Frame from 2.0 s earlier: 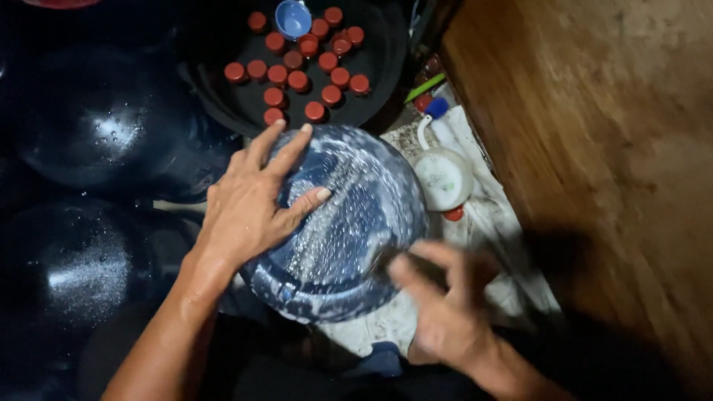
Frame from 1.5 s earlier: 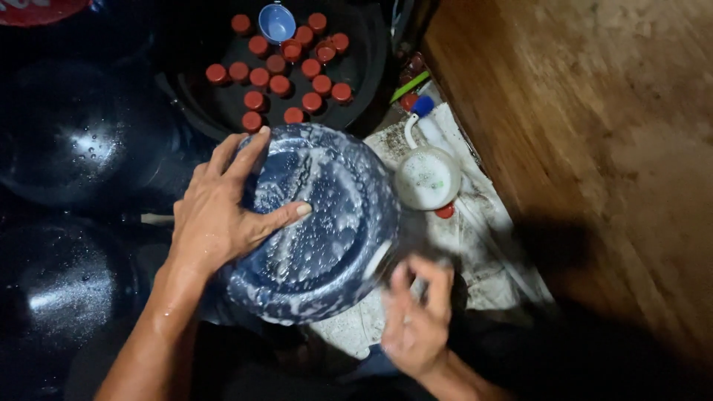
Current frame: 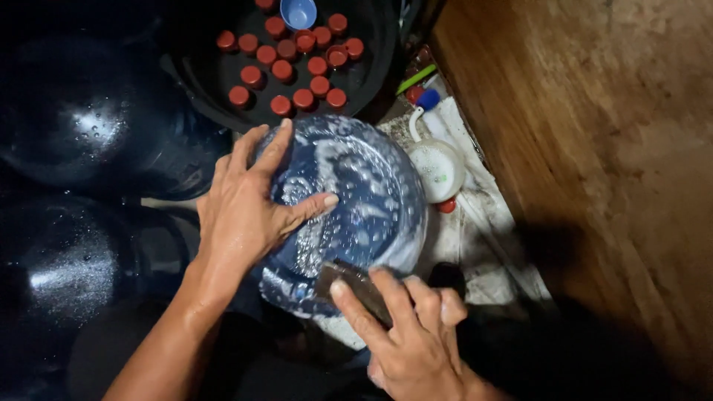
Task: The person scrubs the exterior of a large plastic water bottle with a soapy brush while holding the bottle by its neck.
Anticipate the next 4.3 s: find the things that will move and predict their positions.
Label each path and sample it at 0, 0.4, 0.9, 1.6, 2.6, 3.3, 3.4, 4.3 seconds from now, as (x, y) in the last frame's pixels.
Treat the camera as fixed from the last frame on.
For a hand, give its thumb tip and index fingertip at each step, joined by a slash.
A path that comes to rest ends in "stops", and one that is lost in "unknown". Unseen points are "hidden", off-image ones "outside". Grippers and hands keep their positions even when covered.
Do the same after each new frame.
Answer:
soapy blue water bottle: (334, 215) (330, 216) (327, 219) (344, 217) (341, 232) (339, 240) (336, 248) (339, 257)
dark scrub brush: (352, 290) (417, 271) (411, 280) (442, 224) (427, 281) (436, 261) (395, 306) (412, 261)
left hand: (333, 197)/(284, 121) (327, 206)/(282, 116) (338, 205)/(298, 116) (352, 210)/(312, 118) (348, 233)/(324, 127) (351, 245)/(340, 136) (348, 253)/(344, 140) (365, 248)/(364, 159)
right hand: (375, 300)/(361, 265) (406, 295)/(406, 275) (403, 299)/(427, 263) (441, 272)/(424, 224) (424, 294)/(436, 263) (451, 296)/(429, 254) (422, 323)/(403, 298) (428, 308)/(388, 271)

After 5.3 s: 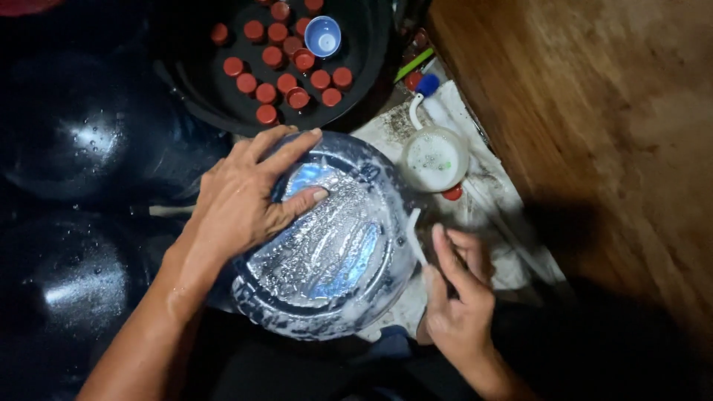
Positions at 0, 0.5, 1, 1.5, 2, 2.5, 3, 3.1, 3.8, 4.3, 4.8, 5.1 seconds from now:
soapy blue water bottle: (325, 234) (293, 233) (285, 227) (283, 231) (294, 234) (283, 225) (279, 221) (281, 218) (284, 222) (282, 209) (283, 207) (291, 212)
dark scrub brush: (429, 245) (390, 285) (357, 293) (376, 258) (422, 215) (393, 277) (343, 299) (393, 228) (370, 288) (399, 234) (395, 236) (403, 216)
left hand: (323, 195)/(317, 133) (341, 192)/(333, 135) (347, 193)/(348, 141) (345, 190)/(356, 142) (340, 190)/(342, 135) (343, 196)/(342, 137) (338, 195)/(345, 137) (340, 195)/(348, 137) (338, 199)/(347, 143) (339, 203)/(356, 151) (342, 209)/(359, 154) (332, 203)/(348, 155)
right hand: (431, 273)/(430, 242) (379, 305)/(395, 274) (375, 306)/(361, 278) (404, 299)/(367, 248) (394, 231)/(405, 248) (379, 294)/(376, 274) (369, 311)/(349, 284) (388, 278)/(371, 245) (383, 304)/(368, 268) (391, 267)/(394, 238) (387, 269)/(374, 244) (380, 243)/(372, 235)

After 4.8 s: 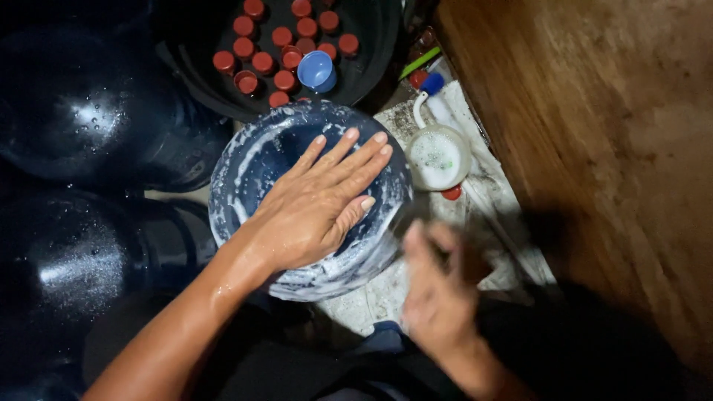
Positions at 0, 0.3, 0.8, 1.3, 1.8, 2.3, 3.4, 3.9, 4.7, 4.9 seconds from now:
soapy blue water bottle: (311, 200) (318, 205) (326, 210) (317, 190) (320, 191) (322, 183) (323, 193) (337, 204) (341, 203) (340, 199)
dark scrub brush: (421, 234) (436, 214) (371, 285) (401, 270) (413, 257) (410, 260) (446, 211) (428, 238) (461, 224) (452, 246)
left hand: (372, 204)/(389, 150) (360, 198)/(378, 150) (363, 205)/(391, 166) (351, 180)/(372, 138) (352, 192)/(383, 154) (327, 206)/(388, 170) (356, 216)/(392, 177) (376, 230)/(383, 179) (363, 214)/(387, 181) (347, 212)/(387, 183)
right hand: (411, 266)/(400, 241) (410, 240)/(403, 232) (406, 316)/(367, 275) (378, 287)/(397, 276) (408, 270)/(406, 247) (402, 268)/(415, 241) (448, 246)/(423, 211) (439, 255)/(423, 244) (463, 283)/(446, 221) (431, 268)/(445, 243)

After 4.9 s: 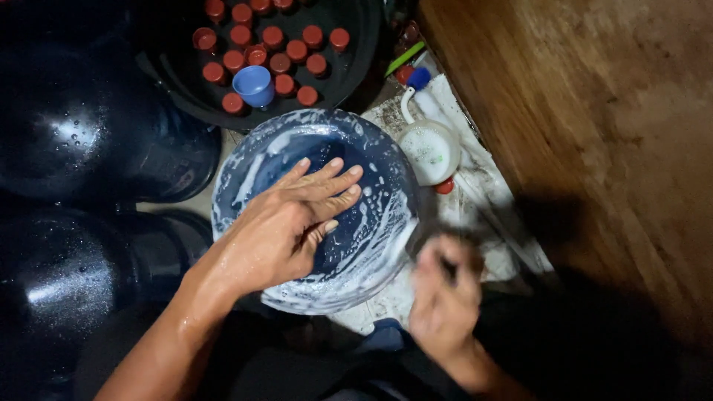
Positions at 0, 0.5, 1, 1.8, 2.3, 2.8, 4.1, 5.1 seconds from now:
soapy blue water bottle: (315, 211) (310, 190) (307, 202) (319, 205) (324, 209) (323, 208) (312, 181) (328, 187)
dark scrub brush: (432, 251) (372, 279) (407, 244) (439, 198) (368, 296) (439, 204) (421, 218) (400, 247)
left hand: (323, 223)/(362, 192) (338, 214)/(352, 180) (350, 274)/(352, 199) (340, 310)/(362, 216) (347, 311)/(361, 222) (345, 317)/(359, 226) (358, 273)/(357, 192) (329, 280)/(348, 236)
right hand: (412, 274)/(425, 248) (391, 287)/(383, 270) (400, 272)/(410, 243) (426, 218)/(419, 218) (403, 326)/(368, 271) (444, 235)/(440, 200) (411, 247)/(425, 212) (417, 256)/(405, 220)

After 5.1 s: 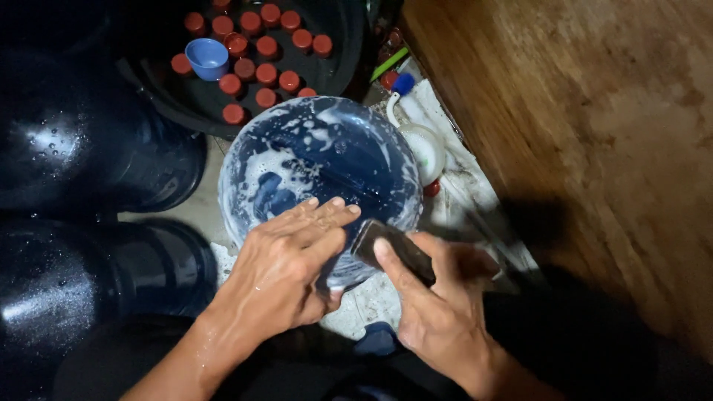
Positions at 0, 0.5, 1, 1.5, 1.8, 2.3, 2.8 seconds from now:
soapy blue water bottle: (320, 194) (329, 202) (310, 181) (313, 187) (320, 188) (326, 182) (335, 187)
dark scrub brush: (392, 252) (435, 196) (373, 270) (420, 217) (424, 204) (433, 213) (377, 270)
left hand: (322, 287)/(341, 242) (349, 301)/(338, 258) (330, 272)/(357, 197) (332, 279)/(358, 211) (309, 284)/(360, 219) (338, 268)/(359, 216) (340, 270)/(354, 224)
right hand: (409, 260)/(397, 225) (445, 248)/(414, 194) (387, 289)/(383, 261) (406, 244)/(428, 212) (424, 236)/(431, 200) (436, 251)/(423, 207) (419, 304)/(378, 240)

